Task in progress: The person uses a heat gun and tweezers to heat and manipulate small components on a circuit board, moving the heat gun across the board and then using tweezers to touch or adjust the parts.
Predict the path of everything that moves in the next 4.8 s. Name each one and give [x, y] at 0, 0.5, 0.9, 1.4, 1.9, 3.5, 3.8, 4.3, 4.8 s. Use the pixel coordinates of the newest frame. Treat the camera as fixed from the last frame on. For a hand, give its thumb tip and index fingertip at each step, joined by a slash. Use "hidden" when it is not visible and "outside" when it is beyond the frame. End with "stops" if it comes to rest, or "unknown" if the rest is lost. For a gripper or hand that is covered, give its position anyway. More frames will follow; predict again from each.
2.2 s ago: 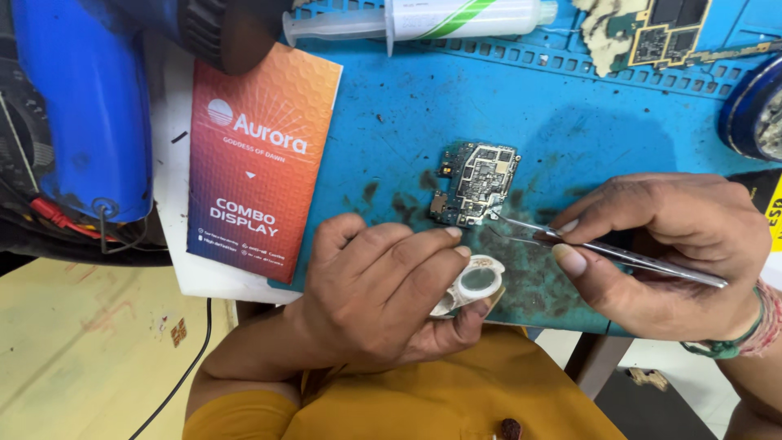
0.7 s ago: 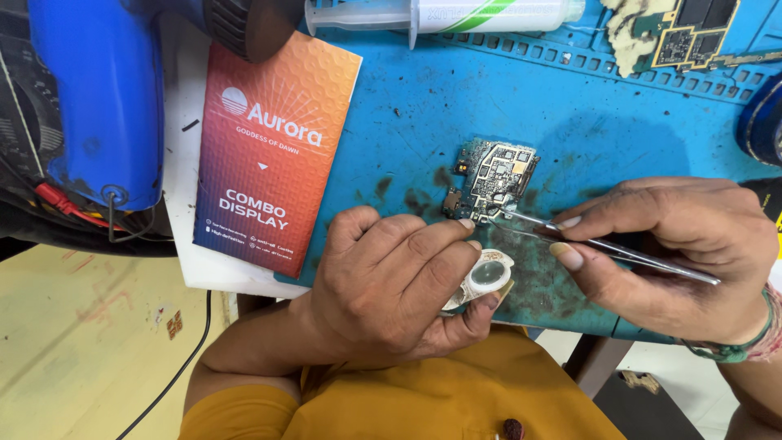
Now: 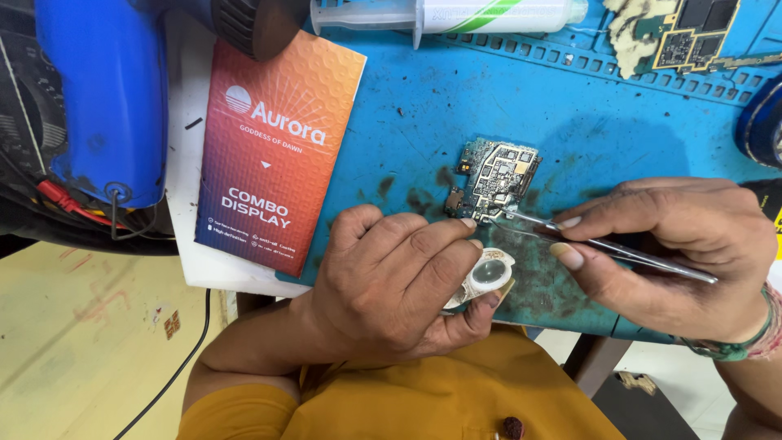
right hand: [573, 244]/[575, 221] [574, 246]/[573, 222] [570, 244]/[571, 222] [574, 244]/[578, 223] [574, 245]/[578, 224] [570, 256]/[577, 234] [574, 254]/[581, 237] stops

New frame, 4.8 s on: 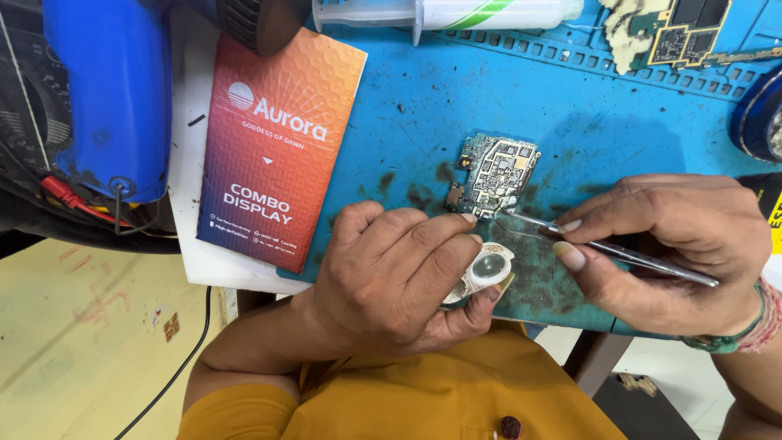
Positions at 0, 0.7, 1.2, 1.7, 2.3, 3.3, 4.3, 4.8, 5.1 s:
small phone circuit board: [494, 177] [493, 177] [492, 177] [489, 176] [489, 176] [510, 197] [492, 192] [500, 195] [500, 197]
curved metal tweezers: [611, 248] [615, 246] [614, 245] [613, 242] [608, 242] [705, 200] [648, 192] [647, 211] [645, 213]
left hand: [492, 285]/[469, 238] [494, 290]/[470, 239] [493, 287]/[469, 238] [491, 289]/[471, 238] [491, 289]/[470, 240] [472, 235]/[485, 155] [460, 239]/[491, 155] [466, 233]/[490, 156] [465, 229]/[493, 155]
right hand: [570, 246]/[580, 228] [575, 242]/[584, 227] [575, 239]/[580, 225] [575, 235]/[581, 221] [573, 239]/[579, 220] [674, 175]/[676, 151] [601, 184]/[620, 168] [596, 196]/[618, 190] [595, 197]/[616, 188]

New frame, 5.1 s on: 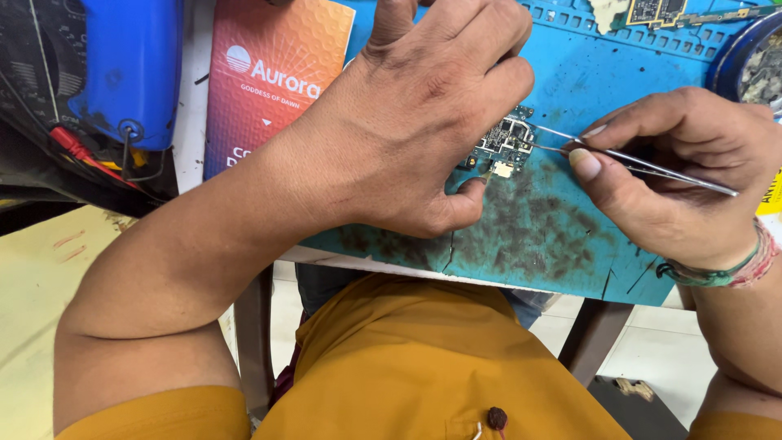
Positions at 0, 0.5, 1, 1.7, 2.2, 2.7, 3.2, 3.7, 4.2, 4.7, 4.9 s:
curved metal tweezers: [631, 160] [627, 160] [625, 160] [633, 157] [637, 152] [650, 147] [645, 170] [642, 161] [629, 164] [634, 162] [656, 148]
left hand: [470, 178]/[495, 96] [471, 179]/[494, 97] [470, 178]/[495, 96] [472, 181]/[494, 99] [473, 181]/[495, 99] [475, 186]/[493, 92] [476, 183]/[504, 93] [472, 178]/[511, 83] [471, 179]/[508, 84] [481, 178]/[503, 87] [496, 181]/[491, 96]
right hand: [586, 151]/[603, 141] [582, 152]/[600, 142] [581, 153]/[598, 141] [588, 149]/[608, 137] [593, 147]/[610, 136] [606, 143]/[625, 137] [601, 160]/[612, 149] [594, 157]/[604, 149] [585, 163]/[590, 152] [591, 157]/[595, 144] [608, 145]/[619, 126]

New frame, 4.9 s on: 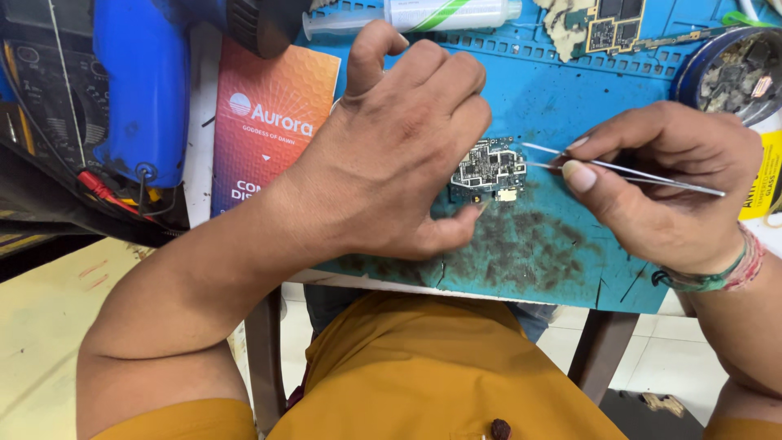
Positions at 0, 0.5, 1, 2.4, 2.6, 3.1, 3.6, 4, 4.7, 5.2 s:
curved metal tweezers: [621, 171] [640, 165] [611, 180] [595, 177] [595, 176] [596, 181] [591, 180] stops
left hand: [473, 208]/[460, 133] [452, 227]/[470, 146] [460, 223]/[469, 130] [463, 225]/[462, 138] [463, 225]/[462, 138] [455, 224]/[468, 136] stops
right hand: [576, 169]/[586, 152] [593, 156]/[606, 150] [566, 173]/[573, 161] [555, 173]/[563, 156] [556, 173]/[564, 157] [555, 176]/[564, 160] [551, 178]/[560, 162] stops

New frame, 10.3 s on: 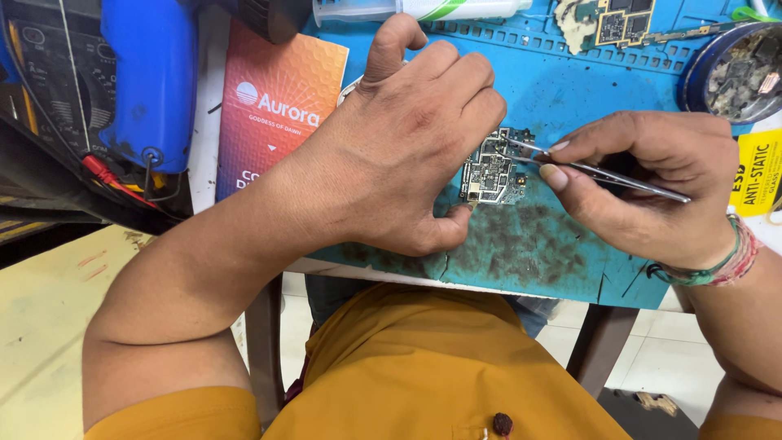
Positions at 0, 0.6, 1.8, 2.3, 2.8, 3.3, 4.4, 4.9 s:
curved metal tweezers: [596, 172] [603, 170] [601, 166] [604, 171] [605, 171] [605, 168] [609, 158] [610, 159]
right hand: [559, 169]/[566, 155] [561, 163]/[573, 150] [559, 162]/[570, 149] [559, 163]/[572, 150] [561, 165]/[573, 151] [561, 166]/[573, 152] [568, 154]/[580, 138] [567, 155]/[580, 139]

